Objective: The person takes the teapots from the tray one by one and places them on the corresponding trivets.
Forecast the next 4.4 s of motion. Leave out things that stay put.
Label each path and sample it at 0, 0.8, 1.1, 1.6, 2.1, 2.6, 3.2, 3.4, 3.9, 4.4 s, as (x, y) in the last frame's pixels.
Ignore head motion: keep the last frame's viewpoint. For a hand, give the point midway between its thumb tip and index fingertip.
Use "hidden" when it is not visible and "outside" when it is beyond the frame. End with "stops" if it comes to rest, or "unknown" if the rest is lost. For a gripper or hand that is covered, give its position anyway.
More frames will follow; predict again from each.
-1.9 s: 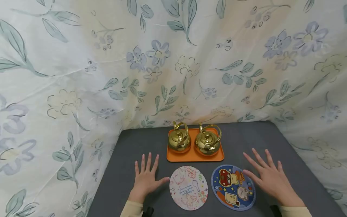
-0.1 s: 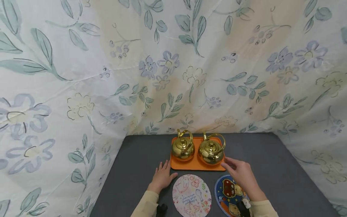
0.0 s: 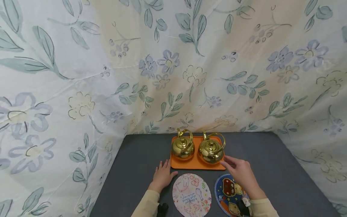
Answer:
right hand: (223, 160) (215, 158) (212, 156) (206, 152) (201, 145) (198, 142) (192, 139) (192, 137) (191, 136) (191, 141)

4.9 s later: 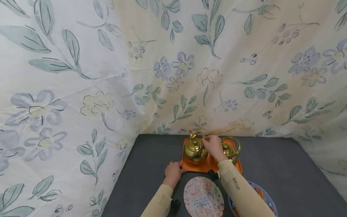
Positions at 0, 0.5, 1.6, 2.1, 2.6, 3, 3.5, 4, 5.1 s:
gold metal teapot: (195, 150) (196, 152) (201, 158) (204, 165) (207, 169) (210, 174) (209, 183) (208, 189) (207, 193)
right hand: (203, 141) (206, 142) (215, 147) (219, 156) (225, 159) (228, 163) (227, 172) (225, 178) (221, 181)

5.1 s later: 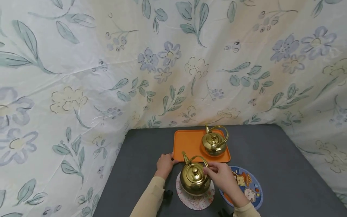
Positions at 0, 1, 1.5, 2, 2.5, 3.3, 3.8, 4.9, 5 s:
right hand: (206, 167) (220, 145) (229, 136) (232, 132) (230, 133) (226, 133) (227, 135) (233, 135) (233, 135)

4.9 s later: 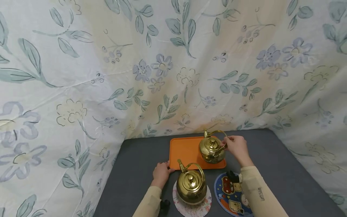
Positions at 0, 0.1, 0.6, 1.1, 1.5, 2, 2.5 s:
gold metal teapot: (212, 149) (212, 151) (214, 154) (220, 163) (224, 166) (229, 173) (234, 180)
right hand: (225, 139) (226, 139) (230, 142) (237, 150) (242, 154) (248, 161) (253, 168)

